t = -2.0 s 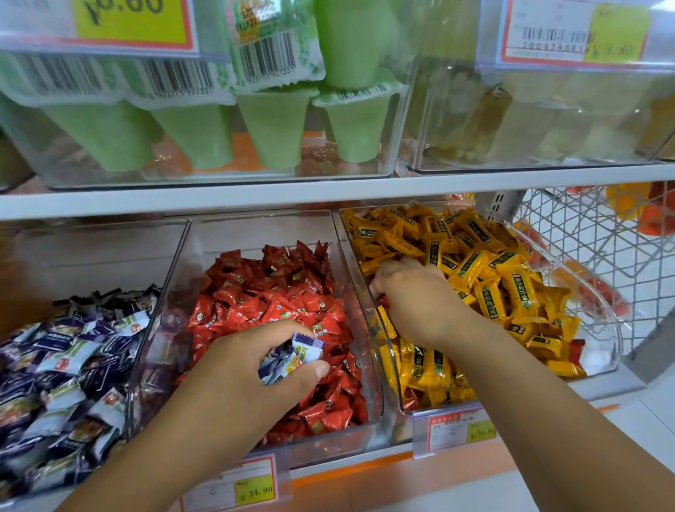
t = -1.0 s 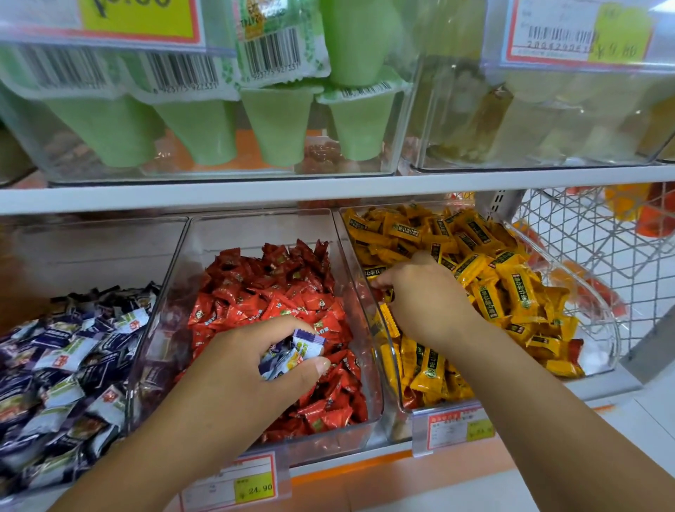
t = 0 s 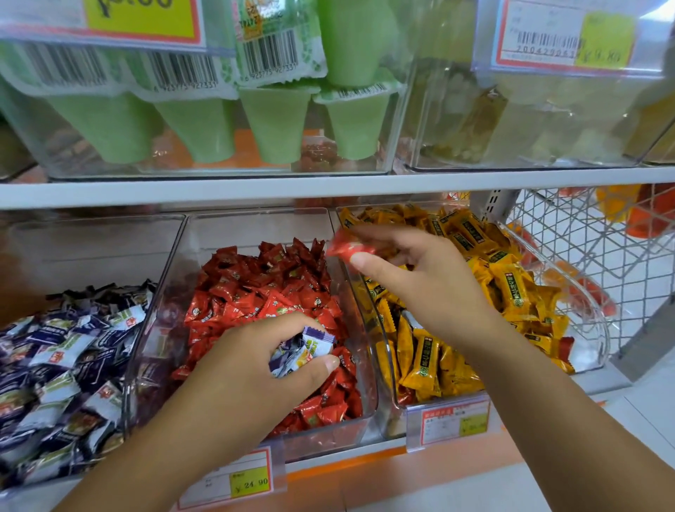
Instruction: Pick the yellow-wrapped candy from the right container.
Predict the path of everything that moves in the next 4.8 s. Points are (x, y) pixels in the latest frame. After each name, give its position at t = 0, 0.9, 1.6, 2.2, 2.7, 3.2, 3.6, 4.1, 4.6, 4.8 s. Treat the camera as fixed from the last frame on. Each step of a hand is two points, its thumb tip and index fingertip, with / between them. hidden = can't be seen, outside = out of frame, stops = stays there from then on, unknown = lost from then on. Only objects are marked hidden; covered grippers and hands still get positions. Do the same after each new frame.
bunch of purple-and-white candies: (301, 352) (301, 353) (307, 351) (291, 351) (292, 345) (311, 355) (322, 357) (317, 353) (272, 324) (172, 303)
red-wrapped candy: hidden hidden hidden hidden (371, 286) (323, 231) hidden hidden hidden hidden
purple-and-white candy: (411, 320) (411, 320) (411, 320) (411, 320) (411, 320) (411, 320) (423, 328) (386, 315) (291, 317) (167, 302)
left hand: (338, 352)/(327, 354) (344, 358)/(327, 351) (348, 353)/(335, 341) (330, 356)/(326, 337) (331, 349)/(324, 334) (349, 357)/(342, 348) (360, 361)/(350, 360) (359, 358)/(347, 358) (309, 323)/(313, 316) (217, 296)/(212, 293)
right hand: (358, 247)/(353, 228) (377, 300)/(371, 300) (361, 290)/(353, 292) (364, 293)/(351, 281) (368, 283)/(367, 284) (379, 246)/(369, 230) (413, 336)/(409, 317) (388, 328)/(385, 302) (289, 357)/(298, 287) (244, 352)/(244, 272)

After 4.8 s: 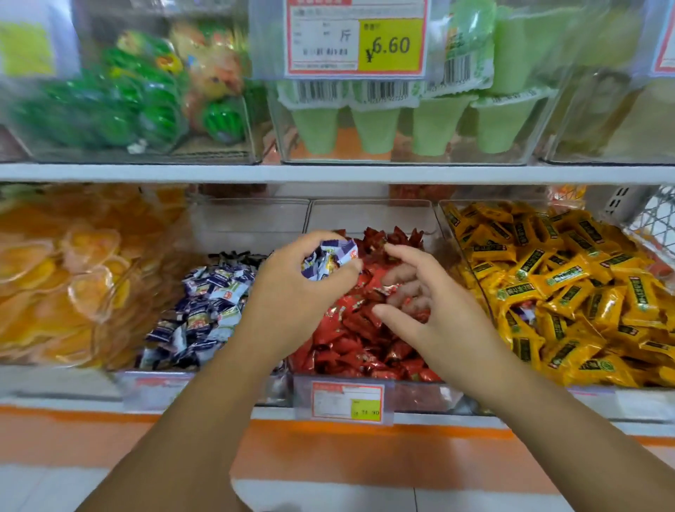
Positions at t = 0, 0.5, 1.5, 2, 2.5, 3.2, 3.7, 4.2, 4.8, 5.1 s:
red-wrapped candy: hidden hidden (524, 298) (528, 267) (513, 231) hidden hidden hidden hidden hidden
purple-and-white candy: (526, 314) (526, 314) (526, 314) (526, 314) (441, 269) (435, 283) (431, 283) (454, 293) (444, 297) (440, 299)
purple-and-white candy: hidden hidden hidden hidden hidden hidden (526, 316) (511, 286) (481, 286) (479, 290)
left hand: (358, 259)/(356, 255) (273, 254)/(264, 225) (514, 328)/(501, 265) (524, 307)/(497, 268) (475, 273)/(469, 260) (468, 281)/(476, 292) (466, 282)/(478, 283) (541, 309)/(514, 282) (502, 281)/(483, 310) (500, 287)/(504, 309)
right hand: (371, 306)/(381, 242) (392, 282)/(381, 252) (517, 313)/(505, 274) (536, 271)/(531, 253) (506, 240)/(516, 238) (523, 315)/(525, 289) (517, 308)/(510, 301) (524, 286)/(510, 280) (577, 345)/(541, 312) (546, 301)/(541, 290)

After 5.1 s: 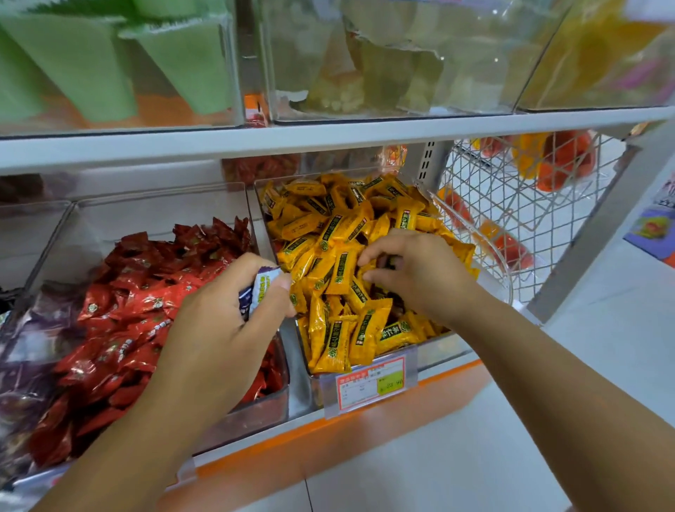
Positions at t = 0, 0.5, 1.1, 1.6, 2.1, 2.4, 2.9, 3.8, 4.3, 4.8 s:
purple-and-white candy: (246, 301) (251, 305) (254, 308) (244, 313) (220, 314) (232, 312) (211, 316) (214, 330) hidden hidden
purple-and-white candy: (265, 287) (269, 295) (271, 299) (261, 304) (238, 303) (249, 303) (229, 306) (231, 325) (173, 339) (192, 343)
red-wrapped candy: hidden hidden hidden hidden (298, 303) (298, 303) (298, 303) (322, 327) (158, 275) hidden
left hand: (287, 278)/(296, 302) (290, 289)/(309, 286) (292, 289)/(313, 288) (281, 292)/(303, 291) (269, 310)/(273, 264) (270, 293)/(288, 296) (255, 297)/(272, 300) (260, 311)/(262, 331) (207, 326)/(219, 335) (229, 328)/(226, 348)
right hand: (362, 273)/(356, 263) (405, 291)/(392, 288) (342, 388)/(313, 290) (315, 305)/(307, 269) (310, 217)/(318, 191) (324, 207)/(334, 191) (325, 279)/(321, 287) (326, 309)/(327, 310) (270, 244)/(258, 229) (299, 308)/(289, 282)

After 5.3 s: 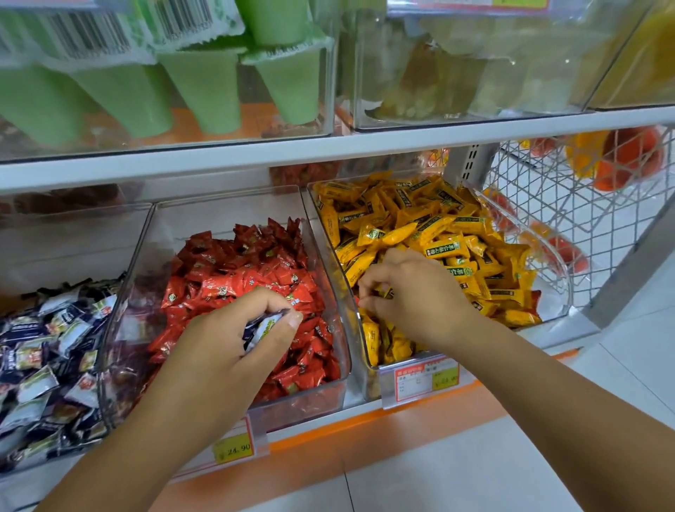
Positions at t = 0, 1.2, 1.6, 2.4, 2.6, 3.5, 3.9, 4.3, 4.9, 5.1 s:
purple-and-white candy: (265, 328) (310, 333) (311, 326) (286, 329) (279, 328) (322, 329) (332, 316) (390, 323) hidden hidden
yellow-wrapped candy: hidden (427, 338) (430, 293) (323, 217) (386, 207) hidden hidden hidden hidden hidden
purple-and-white candy: hidden hidden hidden hidden hidden (454, 305) (440, 281) (419, 298) (436, 284) (437, 288)
left hand: (307, 307)/(296, 323) (343, 320)/(341, 341) (348, 318)/(342, 329) (323, 314)/(319, 332) (315, 313)/(311, 332) (360, 324)/(359, 340) (362, 306)/(388, 306) (436, 318)/(451, 273) (454, 294)/(452, 301) (460, 297)/(454, 301)
right hand: (354, 295)/(355, 295) (422, 338)/(402, 315) (430, 305)/(427, 293) (333, 228)/(317, 231) (391, 215)/(392, 194) (441, 300)/(434, 291) (450, 276)/(445, 278) (429, 297)/(422, 292) (539, 296)/(514, 275) (535, 289)/(502, 266)

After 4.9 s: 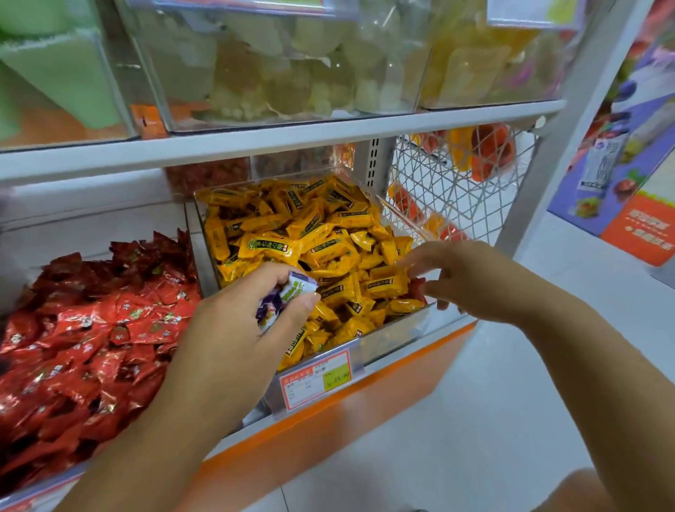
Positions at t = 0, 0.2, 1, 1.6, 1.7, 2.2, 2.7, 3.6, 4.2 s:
purple-and-white candy: (298, 287) (299, 291) (305, 297) (249, 314) (212, 328) (154, 346) (269, 321) (258, 313) (258, 328)
red-wrapped candy: (418, 288) (418, 288) (424, 278) (305, 256) (255, 257) hidden hidden hidden hidden
purple-and-white candy: hidden hidden hidden hidden hidden hidden hidden (352, 255) (286, 320)
left hand: (318, 294)/(315, 302) (320, 297)/(319, 301) (334, 306)/(327, 307) (287, 324)/(276, 330) (252, 341)/(242, 345) (188, 364)/(191, 347) (303, 337)/(296, 318) (306, 318)/(281, 328) (313, 353)/(292, 331)
right hand: (420, 283)/(396, 266) (414, 277)/(382, 259) (428, 264)/(429, 267) (319, 246)/(317, 248) (273, 244)/(270, 247) (324, 217)/(313, 214) (409, 286)/(403, 286) (335, 258)/(328, 232) (284, 329)/(290, 301)

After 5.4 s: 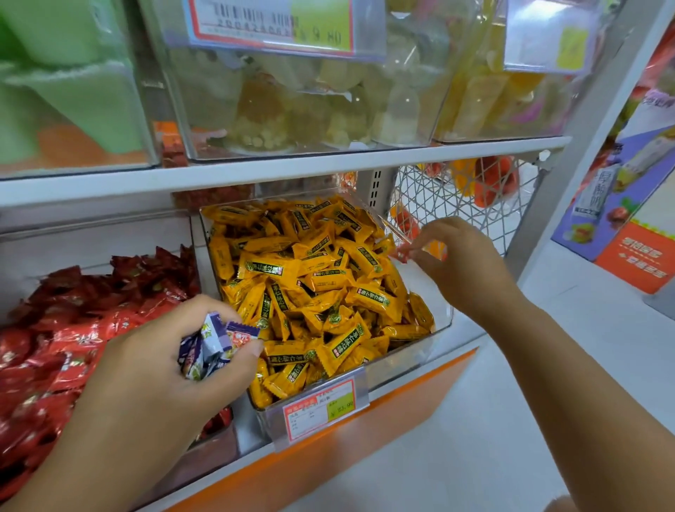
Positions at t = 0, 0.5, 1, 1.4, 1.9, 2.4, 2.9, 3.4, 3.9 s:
purple-and-white candy: (214, 338) (128, 365) (212, 342) (229, 322) (230, 313) (221, 314) (226, 317) (228, 312) (240, 301)
purple-and-white candy: (242, 336) (166, 362) (239, 342) (256, 320) (257, 311) (246, 312) (252, 318) (254, 311) hidden
red-wrapped candy: (404, 251) (139, 251) hidden hidden hidden hidden hidden hidden hidden
purple-and-white candy: hidden hidden hidden hidden hidden hidden hidden (360, 240) (290, 296)
left hand: (271, 356)/(252, 340) (187, 367)/(169, 374) (258, 348)/(246, 349) (277, 327)/(269, 324) (285, 315)/(268, 311) (272, 320)/(269, 318) (268, 324)/(271, 316) (269, 320)/(273, 308) (289, 309)/(280, 282)
right hand: (406, 253)/(407, 255) (159, 264)/(163, 242) (355, 287)/(373, 245) (308, 291)/(331, 241) (391, 249)/(368, 246) (357, 265)/(343, 259) (353, 265)/(348, 273) (363, 240)/(356, 226) (299, 303)/(296, 259)

